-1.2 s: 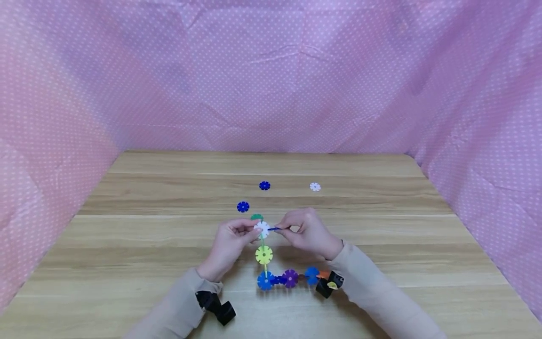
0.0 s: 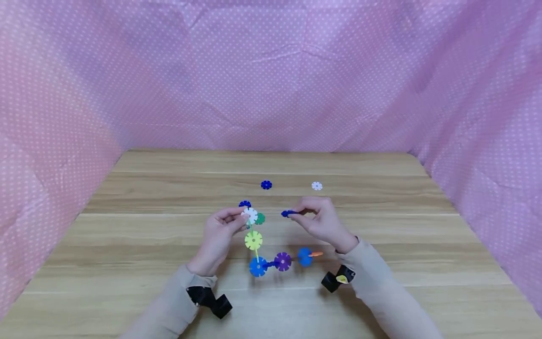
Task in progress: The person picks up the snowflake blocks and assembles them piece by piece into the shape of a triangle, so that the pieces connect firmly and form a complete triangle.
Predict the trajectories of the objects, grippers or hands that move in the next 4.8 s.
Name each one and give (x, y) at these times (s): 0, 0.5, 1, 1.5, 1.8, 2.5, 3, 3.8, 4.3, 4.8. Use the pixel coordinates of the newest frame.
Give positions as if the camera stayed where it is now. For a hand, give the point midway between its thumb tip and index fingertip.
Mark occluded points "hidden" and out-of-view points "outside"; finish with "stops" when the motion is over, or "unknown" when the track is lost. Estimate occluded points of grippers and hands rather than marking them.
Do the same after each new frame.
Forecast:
multicolored snowflake block chain: (253, 240) (263, 247) stops
white snowflake block: (317, 186) (317, 186) (317, 186) (317, 186) (317, 186) (317, 186) (319, 187) (309, 196) (292, 214) (281, 222)
left hand: (249, 217) (255, 221) (259, 227) stops

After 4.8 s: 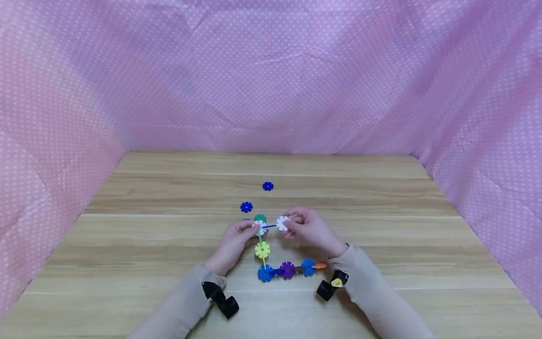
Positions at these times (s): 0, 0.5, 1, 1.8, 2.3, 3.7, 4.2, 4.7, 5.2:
multicolored snowflake block chain: (263, 250) (262, 251) (264, 252) (262, 251) (259, 251) (223, 263) (222, 262) (222, 259) (226, 259)
dark blue snowflake block: (269, 226) (269, 228) (270, 229) (269, 228) (266, 227) (224, 237) (223, 237) (222, 233) (228, 233)
white snowflake block: (283, 223) (281, 226) (281, 225) (279, 225) (275, 225) (235, 233) (233, 233) (233, 230) (239, 230)
left hand: (260, 228) (260, 229) (261, 229) (259, 227) (262, 225) (230, 238) (228, 234) (228, 232) (235, 231)
right hand: (281, 222) (277, 226) (279, 226) (277, 226) (274, 226) (256, 222) (253, 221) (256, 221) (266, 220)

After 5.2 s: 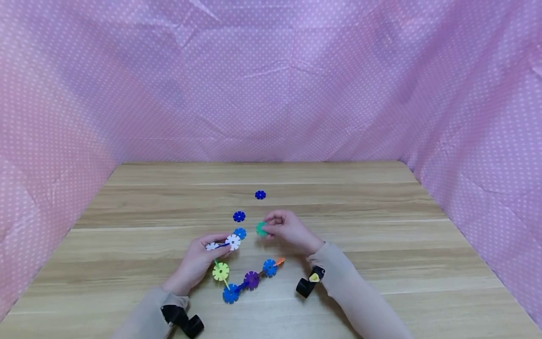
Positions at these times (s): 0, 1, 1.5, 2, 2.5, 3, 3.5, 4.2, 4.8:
multicolored snowflake block chain: (221, 271) (245, 270) (245, 271) (244, 269) (245, 271) (244, 273) (238, 276) (214, 273) (197, 270)
dark blue snowflake block: (223, 245) (249, 245) (249, 245) (247, 243) (248, 244) (250, 245) (246, 247) (222, 242) (205, 240)
white snowflake block: (233, 242) (259, 242) (259, 242) (258, 240) (259, 241) (260, 242) (256, 245) (232, 242) (214, 238)
green snowflake block: (263, 229) (272, 236) (272, 236) (271, 237) (270, 238) (270, 238) (266, 243) (244, 238) (227, 233)
left hand: (229, 243) (257, 243) (256, 242) (256, 242) (257, 242) (258, 244) (254, 248) (232, 242) (213, 238)
right hand: (259, 230) (272, 237) (272, 238) (272, 240) (271, 241) (270, 243) (265, 247) (265, 235) (240, 234)

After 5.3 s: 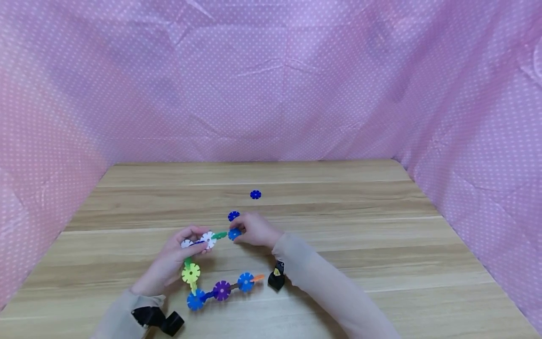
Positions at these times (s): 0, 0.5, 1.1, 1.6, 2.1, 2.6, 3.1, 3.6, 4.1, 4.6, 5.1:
multicolored snowflake block chain: (191, 273) (195, 272) (202, 271) (213, 270) (220, 265) (226, 266) (227, 267) (223, 266) (224, 266) (225, 269) (219, 268)
dark blue snowflake block: (197, 242) (200, 242) (208, 241) (218, 239) (224, 235) (230, 236) (231, 238) (228, 237) (229, 236) (230, 241) (225, 240)
white snowflake block: (208, 240) (210, 239) (219, 239) (229, 236) (235, 232) (241, 233) (242, 234) (239, 235) (239, 234) (240, 238) (236, 238)
green snowflake block: (220, 235) (222, 234) (230, 234) (240, 232) (247, 227) (254, 228) (253, 230) (251, 233) (251, 232) (251, 235) (246, 235)
light blue snowflake block: (235, 234) (235, 237) (246, 238) (265, 227) (270, 221) (267, 222) (264, 224) (262, 227) (262, 227) (261, 229) (257, 230)
left hand: (206, 241) (208, 240) (217, 239) (227, 237) (233, 232) (239, 233) (240, 232) (240, 233) (241, 235) (242, 239) (236, 238)
right hand: (228, 238) (229, 239) (241, 238) (261, 230) (268, 218) (265, 220) (262, 221) (260, 227) (260, 227) (257, 228) (254, 229)

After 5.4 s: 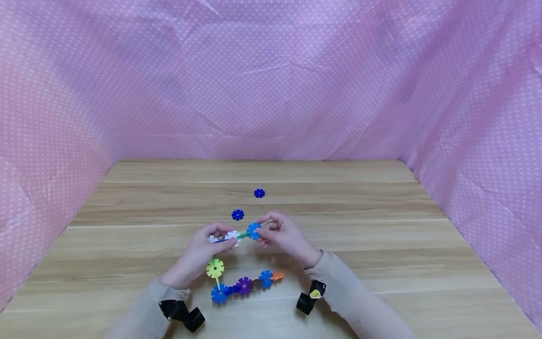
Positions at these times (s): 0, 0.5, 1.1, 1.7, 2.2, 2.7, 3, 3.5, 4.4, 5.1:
multicolored snowflake block chain: (215, 268) (198, 269) (182, 269) (187, 270) (193, 271) (205, 270) (211, 273) (218, 268) (221, 267) (224, 267)
dark blue snowflake block: (222, 239) (204, 240) (188, 240) (192, 240) (201, 242) (212, 241) (219, 244) (225, 240) (229, 238) (231, 238)
white snowflake block: (233, 237) (215, 238) (199, 237) (203, 238) (211, 240) (223, 240) (230, 242) (237, 239) (240, 237) (242, 238)
green snowflake block: (243, 235) (227, 235) (211, 234) (215, 234) (222, 237) (234, 237) (241, 240) (248, 237) (251, 234) (253, 236)
light blue snowflake block: (254, 231) (239, 230) (222, 228) (226, 230) (234, 232) (245, 232) (252, 237) (260, 232) (263, 230) (265, 232)
dark blue snowflake block: (238, 215) (238, 215) (237, 215) (249, 222) (254, 229) (264, 232) (268, 237) (275, 228) stops
left hand: (233, 239) (216, 238) (200, 237) (204, 239) (211, 242) (223, 241) (230, 244) (238, 240) (241, 238) (242, 239)
right hand: (253, 229) (259, 210) (231, 224) (242, 227) (247, 236) (259, 235) (264, 239) (273, 228) (275, 227) (276, 232)

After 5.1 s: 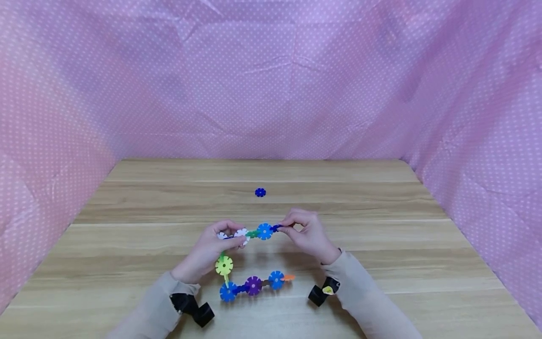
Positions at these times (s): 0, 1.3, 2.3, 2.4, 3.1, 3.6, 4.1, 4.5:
multicolored snowflake block chain: (224, 266) (220, 264) (233, 267) (233, 270) (227, 275) stops
dark blue snowflake block: (231, 236) (228, 236) hidden hidden (224, 251) stops
white snowflake block: (242, 236) (239, 236) (245, 236) (242, 236) (232, 244) stops
green snowflake block: (253, 234) (250, 236) (254, 232) (252, 232) hidden hidden hidden (236, 236)
light blue snowflake block: (265, 231) (262, 234) (264, 226) (261, 227) (247, 226) (242, 226) stops
dark blue snowflake block: (276, 228) (271, 232) (272, 220) (270, 221) (253, 219) (248, 216) stops
dark blue snowflake block: (260, 192) (260, 192) (260, 192) (260, 192) (260, 192) (260, 193) (265, 202) (270, 204)
left hand: (242, 237) (239, 238) (248, 235) (251, 230) (246, 225) (241, 224) stops
right hand: (276, 231) (270, 235) (272, 220) (269, 220) (262, 203) (257, 199) (261, 208) (266, 208)

